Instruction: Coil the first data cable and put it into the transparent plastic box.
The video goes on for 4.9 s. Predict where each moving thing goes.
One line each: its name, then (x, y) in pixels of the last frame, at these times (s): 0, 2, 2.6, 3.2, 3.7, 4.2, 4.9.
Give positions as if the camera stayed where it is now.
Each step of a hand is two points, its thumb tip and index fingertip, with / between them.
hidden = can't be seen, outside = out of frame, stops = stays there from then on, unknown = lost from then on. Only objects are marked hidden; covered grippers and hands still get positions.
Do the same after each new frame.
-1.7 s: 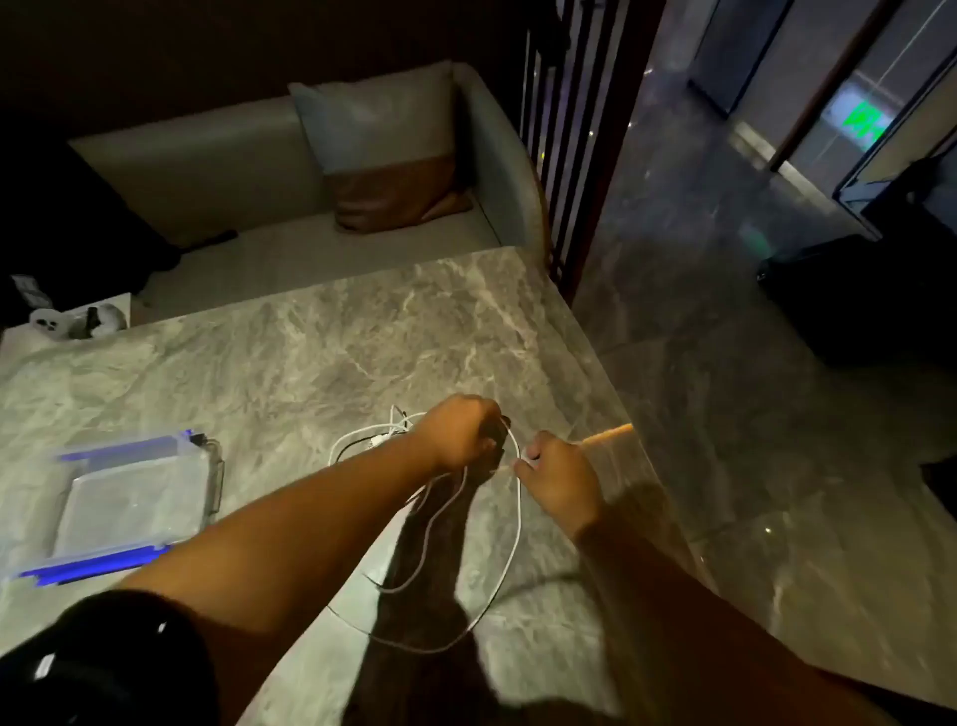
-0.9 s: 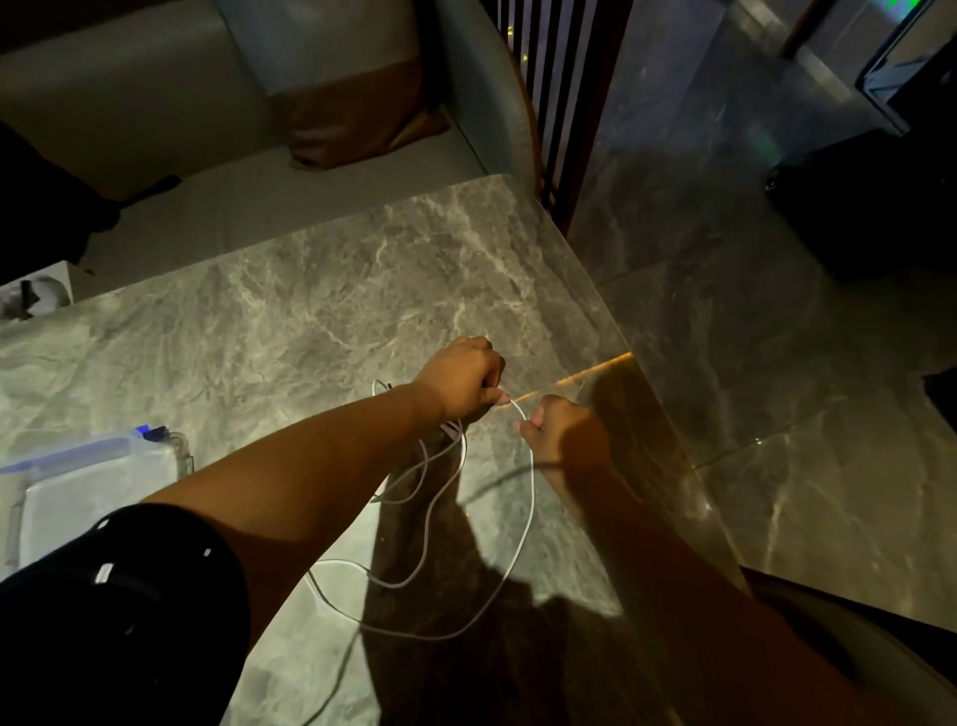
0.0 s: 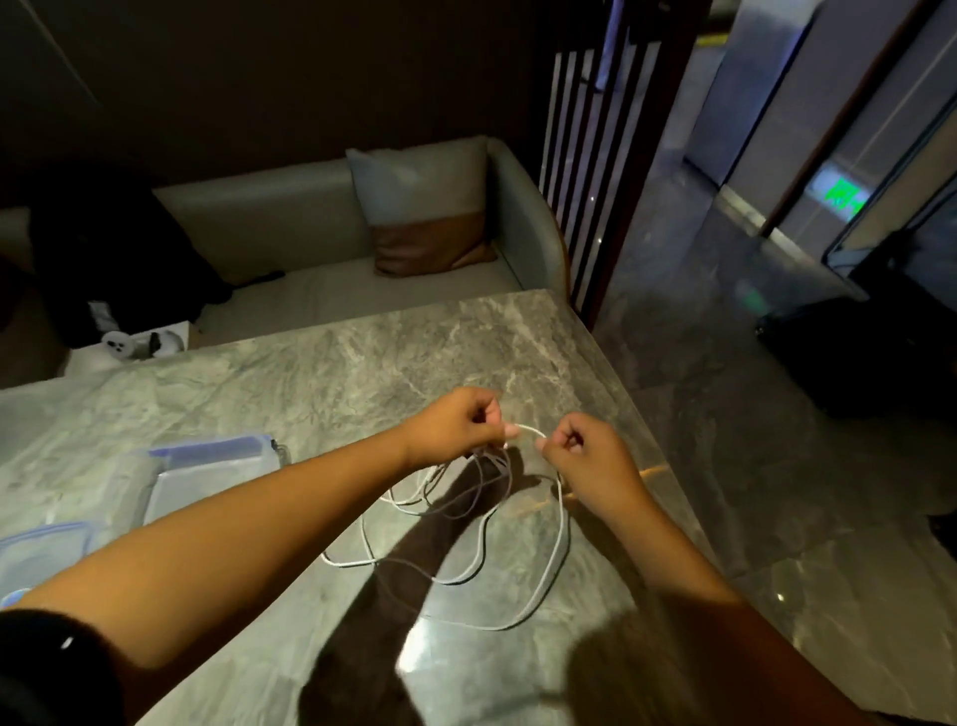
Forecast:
white data cable: (505, 449) (181, 556) (176, 524) (142, 521) (152, 513) (158, 492) (87, 541)
left hand: (514, 433)/(496, 432) (112, 463)/(195, 403) (144, 489)/(226, 443) (185, 546)/(234, 525) (194, 522)/(272, 486) (112, 469)/(190, 400) (131, 454)/(203, 413)
right hand: (538, 440)/(556, 454) (176, 505)/(174, 550) (109, 582)/(159, 586) (112, 437)/(106, 465) (117, 421)/(106, 451) (210, 517)/(181, 530) (25, 629)/(155, 599)

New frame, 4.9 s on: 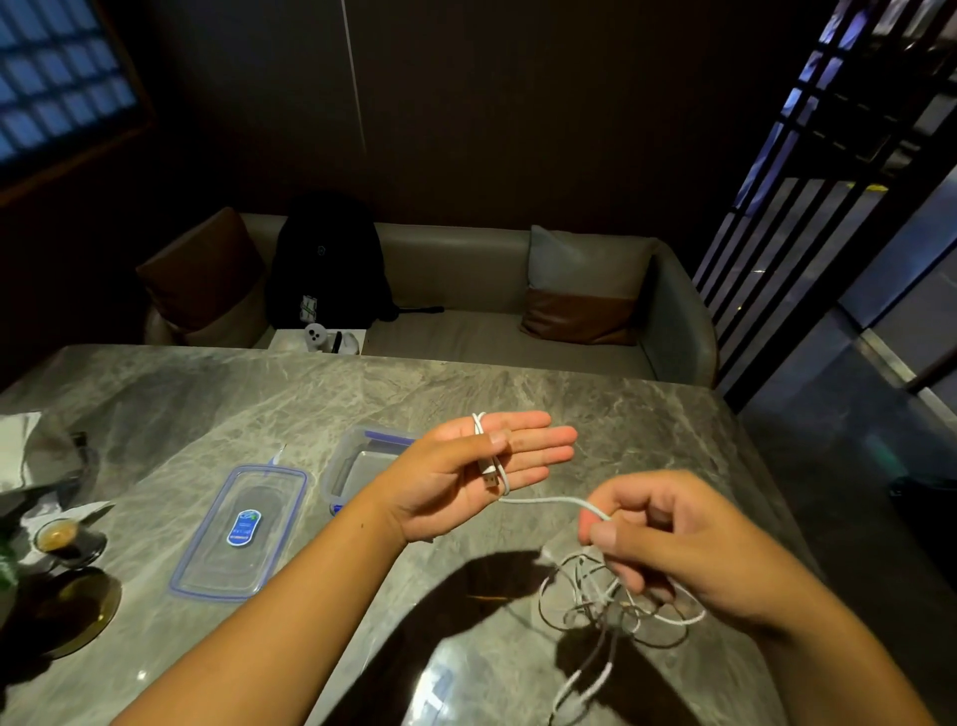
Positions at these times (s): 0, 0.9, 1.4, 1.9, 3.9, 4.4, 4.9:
white data cable: (508, 491) (530, 510) (546, 510) (501, 460) (517, 461) (493, 454) (482, 470)
left hand: (514, 437)/(549, 422) (548, 496)/(600, 488) (580, 530)/(639, 529) (527, 434)/(576, 412) (556, 466)/(605, 438) (519, 435)/(559, 408) (505, 449)/(540, 426)
right hand: (582, 536)/(581, 548) (608, 378)/(592, 404) (521, 399)/(527, 431) (500, 505)/(495, 531) unknown

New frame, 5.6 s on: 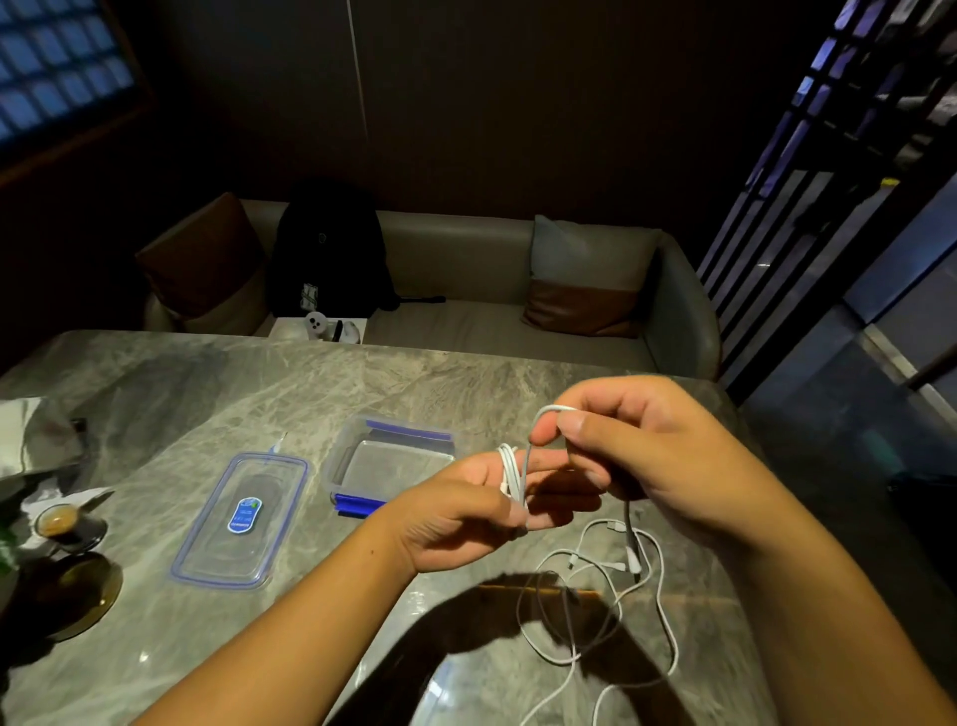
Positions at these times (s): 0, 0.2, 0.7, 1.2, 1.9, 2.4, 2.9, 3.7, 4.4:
white data cable: (514, 479) (519, 478) (521, 488) (499, 455) (482, 446) (504, 469) (514, 476) (520, 490) (517, 502)
left hand: (537, 521)/(590, 470) (563, 507)/(590, 479) (553, 485)/(598, 472) (532, 446)/(580, 419) (502, 438)/(534, 407) (526, 483)/(564, 451) (531, 499)/(567, 470) (546, 501)/(579, 482) (531, 463)/(586, 488)
right hand: (552, 415)/(538, 445) (526, 373)/(510, 414) (550, 369)/(546, 394) (521, 453)/(520, 457) (503, 516)/(511, 545) (524, 479)/(534, 461) (533, 490)/(538, 491) (534, 459)/(528, 443) (530, 460)/(503, 454)

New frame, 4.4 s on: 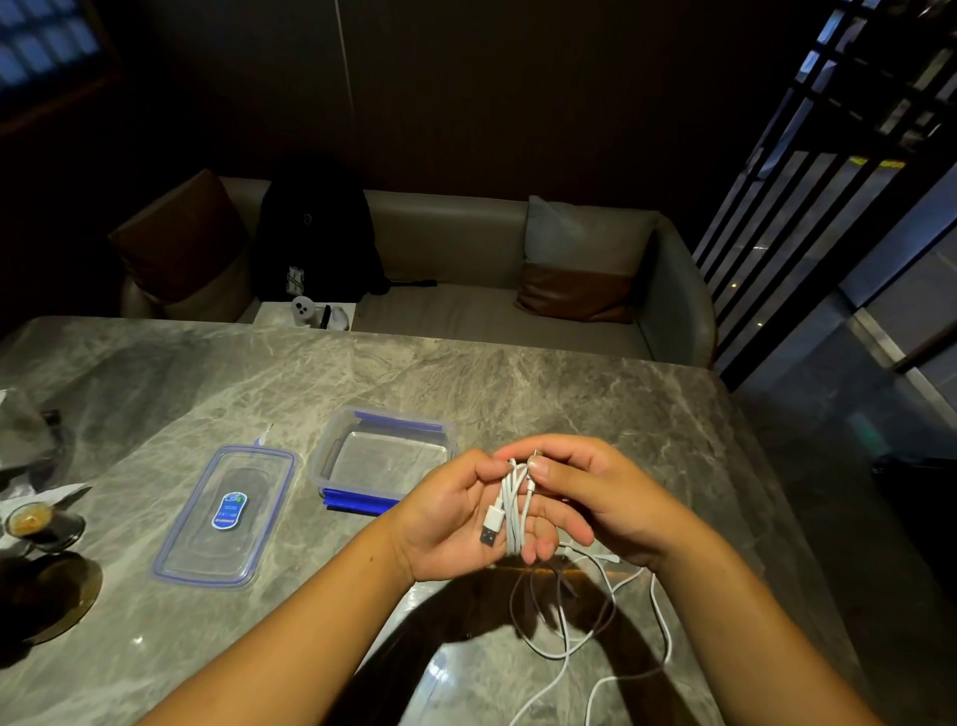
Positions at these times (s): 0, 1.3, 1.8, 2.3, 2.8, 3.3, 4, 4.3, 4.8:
white data cable: (511, 506) (520, 510) (521, 508) (509, 500) (502, 492) (501, 497) (508, 493) (512, 486) (492, 484)
left hand: (526, 466)/(584, 491) (522, 453)/(524, 478) (509, 485)/(525, 483) (498, 480)/(513, 472) (495, 477)/(507, 470) (493, 481)/(506, 470) (498, 468)/(509, 460) (497, 464)/(510, 457) (475, 448)/(483, 458)
right hand: (526, 462)/(497, 455) (533, 484)/(545, 487) (562, 461)/(566, 468) (555, 460)/(564, 456) (511, 490)/(507, 473) (517, 492)/(506, 482) (501, 495)/(508, 456) (529, 466)/(531, 455) (530, 465)/(545, 480)

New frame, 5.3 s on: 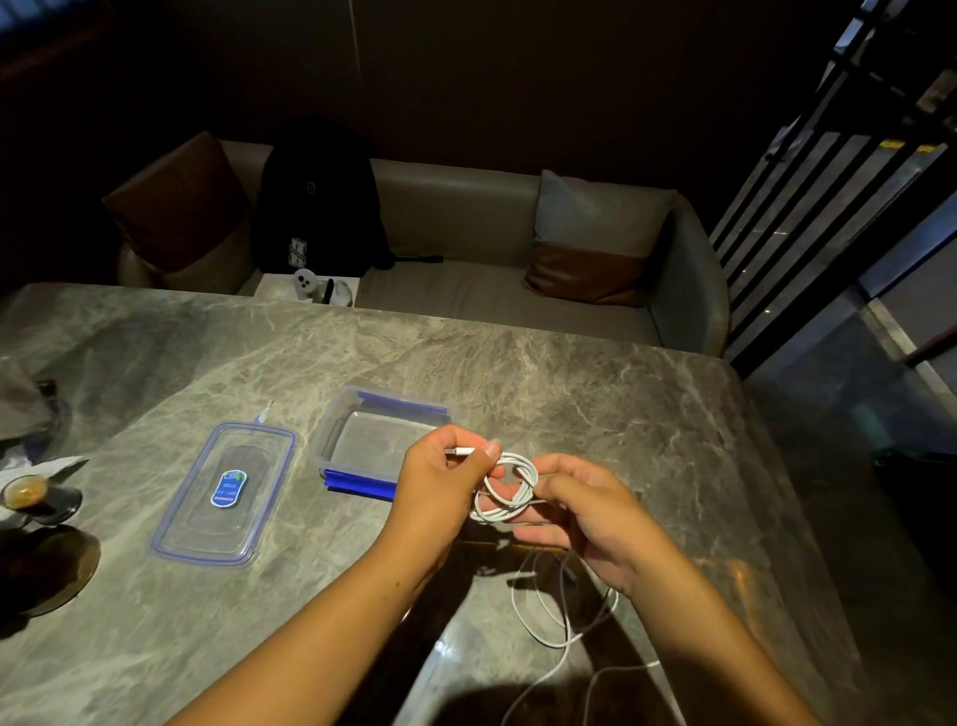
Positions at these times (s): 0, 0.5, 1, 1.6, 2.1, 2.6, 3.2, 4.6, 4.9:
white data cable: (504, 486) (514, 467) (487, 464) (392, 425) (377, 420) (369, 418) (363, 429) hidden hidden
left hand: (491, 444)/(490, 453) (493, 464)/(510, 464) (472, 454)/(458, 453) (374, 415)/(368, 408) (365, 427)/(363, 413) (379, 413)/(373, 428) (357, 424)/(358, 441) (371, 398)/(365, 399) (402, 411)/(389, 387)
right hand: (530, 490)/(517, 480) (532, 466)/(524, 454) (510, 461)/(501, 469) (399, 437)/(395, 439) (387, 433)/(385, 434) (367, 428)/(370, 441) (378, 425)/(383, 441) (399, 412)/(411, 405) (430, 411)/(452, 379)

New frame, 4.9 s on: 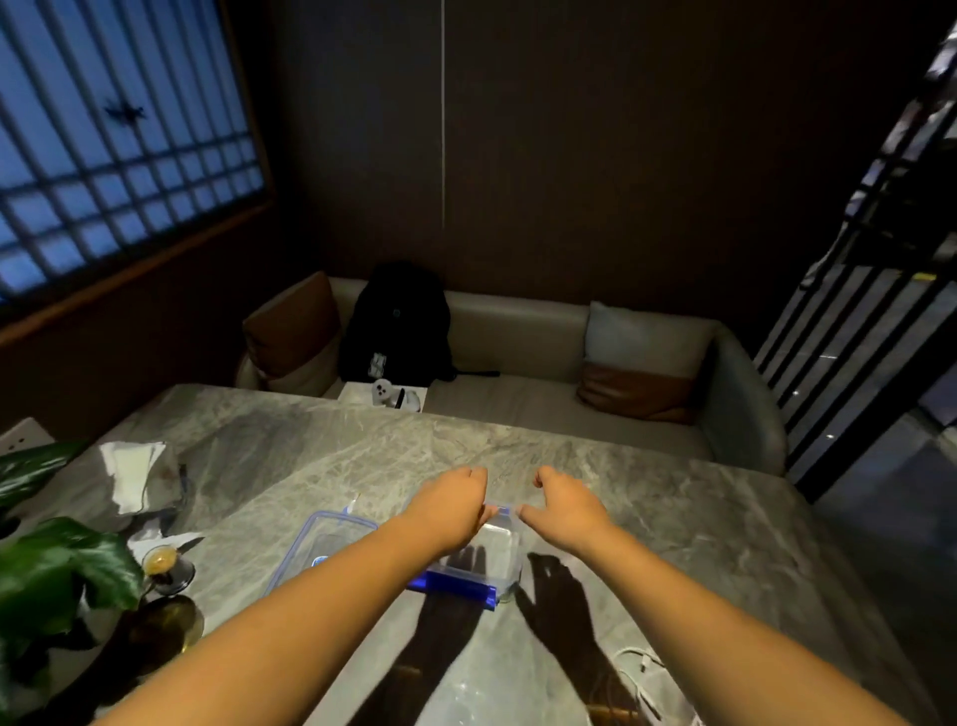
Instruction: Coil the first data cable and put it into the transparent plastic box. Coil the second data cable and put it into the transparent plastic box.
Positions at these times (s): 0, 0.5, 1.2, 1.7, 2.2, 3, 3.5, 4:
white data cable: (650, 681) (650, 681) (650, 681) (650, 681) (687, 713) outside (674, 705) (698, 695)
left hand: (495, 502)/(482, 481) (540, 528)/(520, 493) (632, 584)/(614, 541) (719, 635)/(692, 594) (672, 635)/(653, 622) (664, 639)/(655, 643) (659, 604)/(655, 609) (656, 593)/(671, 596)
right hand: (517, 505)/(533, 477) (579, 539)/(601, 495) (672, 601)/(685, 558) (767, 665)/(775, 631) (746, 667)/(745, 650) (668, 620)/(671, 614) (680, 594)/(686, 593) (676, 574)/(686, 576)

